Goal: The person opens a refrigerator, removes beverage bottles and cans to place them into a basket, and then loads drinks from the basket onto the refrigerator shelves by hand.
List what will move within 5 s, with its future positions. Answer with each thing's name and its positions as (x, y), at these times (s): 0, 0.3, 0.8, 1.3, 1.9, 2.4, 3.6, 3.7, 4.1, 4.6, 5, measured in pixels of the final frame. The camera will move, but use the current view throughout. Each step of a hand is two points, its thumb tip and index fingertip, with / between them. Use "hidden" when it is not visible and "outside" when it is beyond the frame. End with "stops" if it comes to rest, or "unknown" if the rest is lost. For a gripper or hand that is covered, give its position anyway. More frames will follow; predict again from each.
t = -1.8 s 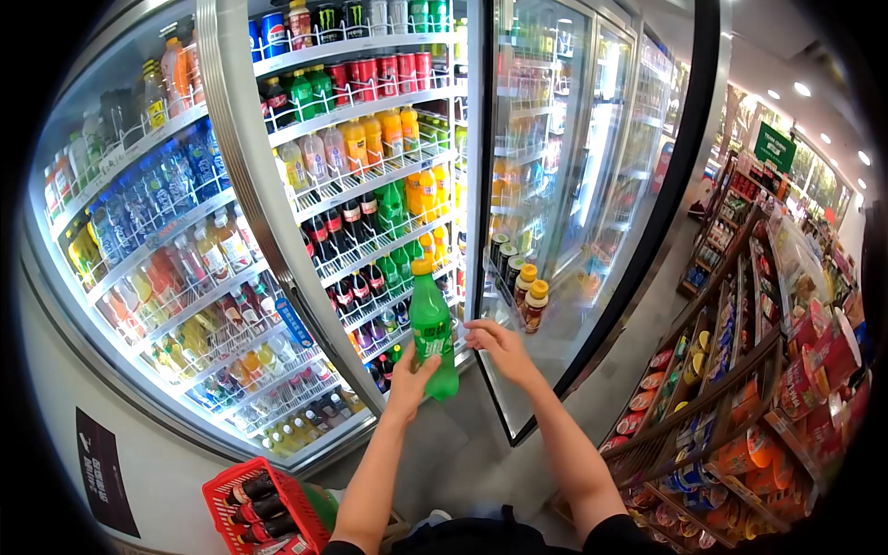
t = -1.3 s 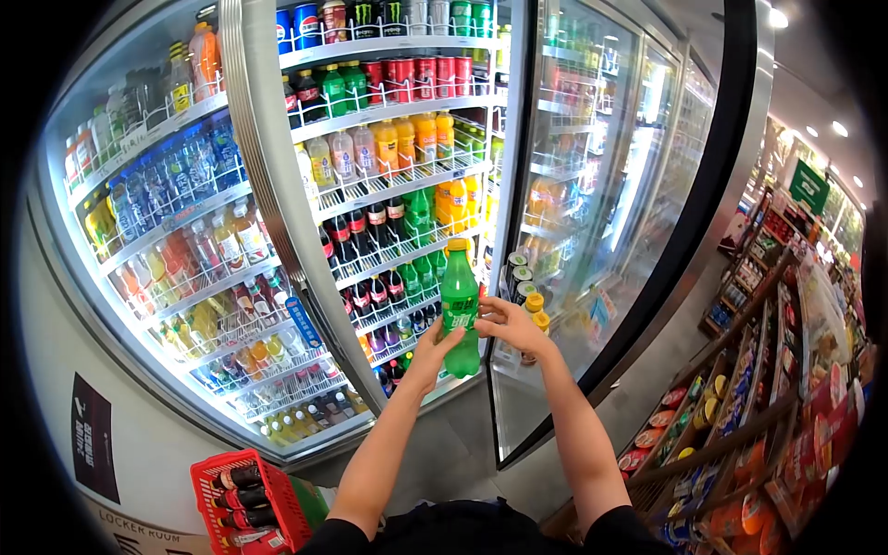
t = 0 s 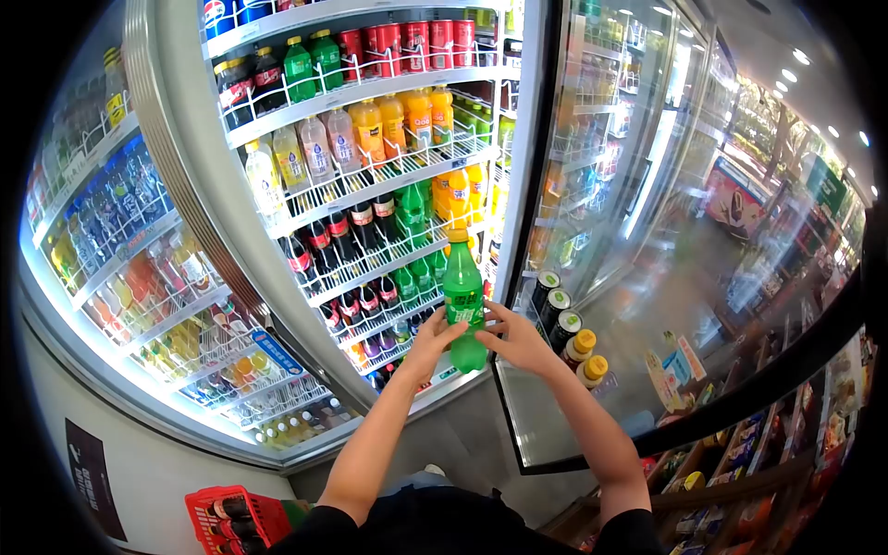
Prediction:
green Sprite bottle with yellow cap: (463, 301) (465, 284) (439, 266) (456, 230) (445, 202) (438, 199) stops
left hand: (464, 323)/(459, 307) (463, 308)/(460, 290) (439, 278)/(432, 270) (456, 249)/(447, 229) (451, 210)/(442, 196) (446, 215)/(431, 203) (432, 254)/(426, 243) (428, 263)/(424, 252) (427, 297)/(425, 285) (370, 355)/(367, 340) (280, 448)/(273, 433)
right hand: (479, 336)/(485, 299) (472, 325)/(485, 285) (446, 280)/(454, 266) (463, 245)/(472, 229) (459, 211)/(462, 189) (449, 212)/(456, 198) (450, 260)/(450, 256) (451, 270)/(447, 269) (461, 302)/(452, 304) (428, 316)/(417, 331) (304, 401)/(298, 413)

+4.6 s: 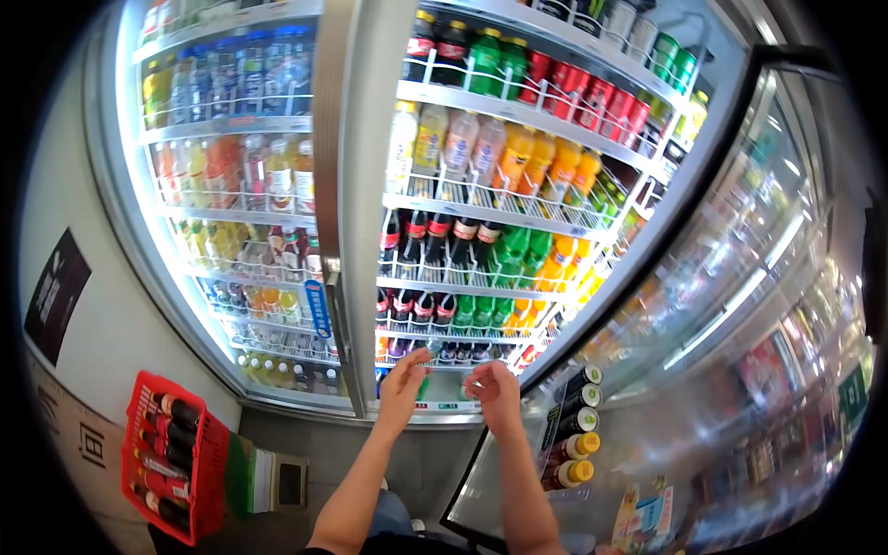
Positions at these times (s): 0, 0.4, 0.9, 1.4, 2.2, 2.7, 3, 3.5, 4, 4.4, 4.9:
red Coca-Cola can: (166, 486) (166, 486) (166, 486) (166, 486) (166, 486) (166, 486) (166, 486) (153, 485) (122, 475) (126, 482) (141, 469)
left hand: (422, 370)/(425, 353) (278, 407)/(279, 388) (187, 410)/(190, 394) (157, 438)/(160, 424) (165, 523)/(160, 515) (152, 509)/(151, 503) (169, 500)/(167, 497) (155, 484)/(156, 491) (122, 475)/(117, 472) (132, 488)/(127, 479) (147, 482)/(141, 469)
right hand: (499, 365)/(479, 372) (334, 380)/(319, 387) (255, 381)/(249, 388) (195, 396)/(191, 395) (168, 444)/(164, 444) (148, 466)/(147, 464) (165, 471)/(166, 471) (155, 475)/(153, 472) (129, 466)/(132, 467) (133, 482)/(134, 476) (154, 482)/(153, 464)

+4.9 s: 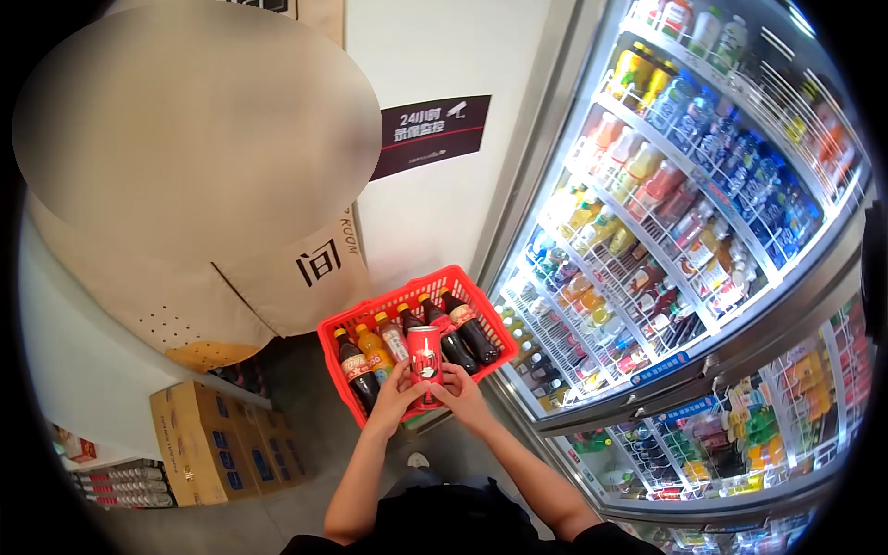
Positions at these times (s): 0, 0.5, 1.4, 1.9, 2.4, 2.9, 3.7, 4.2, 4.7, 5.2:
red Coca-Cola can: (425, 364) (564, 430) (642, 447) (636, 420) (639, 410) (642, 400) (626, 450) (610, 529) outside outside
glass refrigerator door with drink holder: (728, 433) (728, 433) (728, 433) (809, 405) (802, 396) (801, 402) (787, 441) (766, 488) outside hidden
left hand: (427, 383)/(416, 359) (562, 445)/(559, 417) (639, 460)/(641, 432) (632, 432)/(635, 405) unknown
right hand: (433, 388)/(439, 367) (565, 450)/(576, 426) (703, 415)/(699, 409) (712, 391)/(692, 402) (713, 394)/(693, 403) (704, 409)/(682, 417) (687, 463)/(664, 468) (646, 532)/(642, 539) outside outside

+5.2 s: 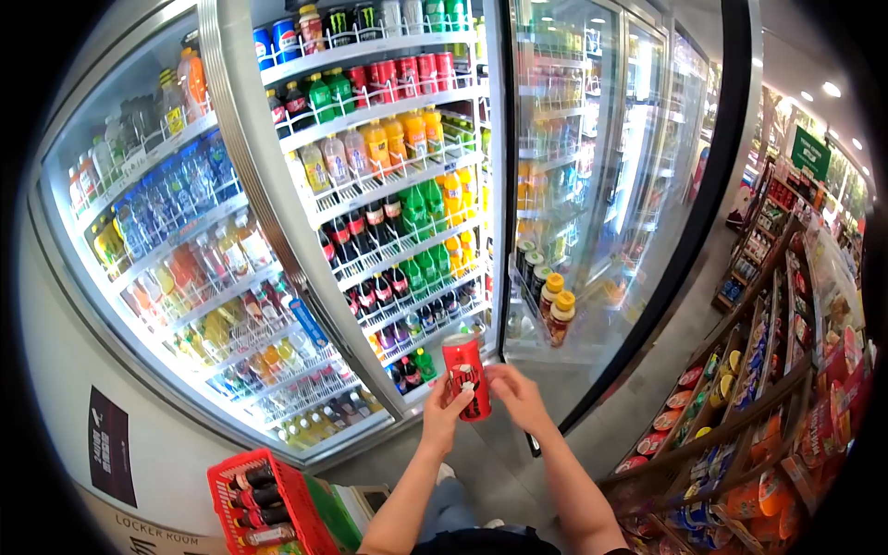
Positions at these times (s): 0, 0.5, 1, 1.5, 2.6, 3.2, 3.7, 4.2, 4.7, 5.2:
red Coca-Cola can: (466, 376) (416, 289) (421, 240) (388, 146) (374, 72) (371, 81) (368, 85) stops
left hand: (468, 393)/(455, 369) (417, 296)/(408, 284) (418, 247)/(411, 232) (387, 153)/(375, 140) (373, 83)/(362, 69) (373, 84)/(364, 86) (368, 83)/(357, 93) (372, 88)/(358, 80) (375, 169)/(370, 159) (365, 270)/(361, 261)
right hand: (498, 381)/(498, 367) (427, 302)/(429, 280) (427, 253)/(433, 234) (393, 157)/(400, 140) (379, 81)/(384, 66) (374, 86)/(383, 77) (376, 83)/(380, 75) (385, 84)/(387, 78) (418, 202)/(413, 203) (434, 255)/(425, 262)

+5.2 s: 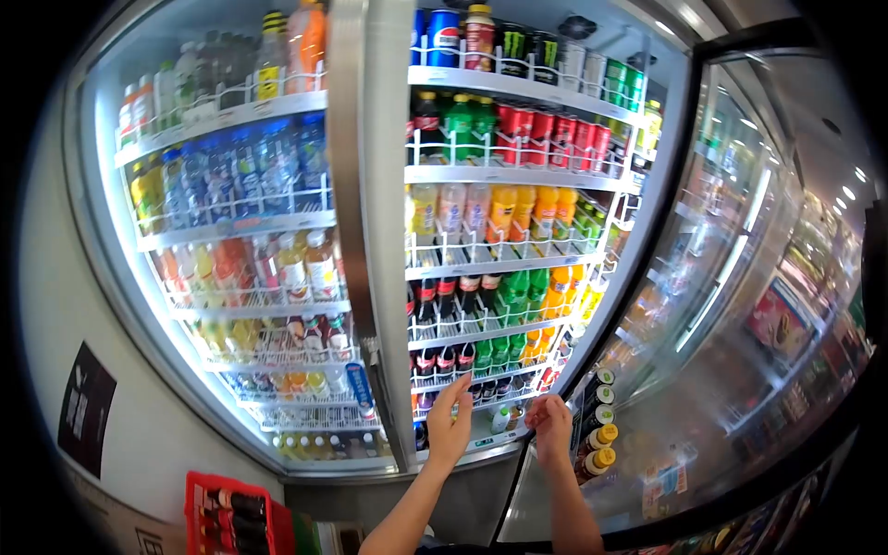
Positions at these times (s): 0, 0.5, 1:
left hand: (468, 395)/(465, 378) (333, 520)/(326, 504) outside
right hand: (551, 398)/(537, 401) (421, 444)/(407, 448) (333, 480)/(325, 485)

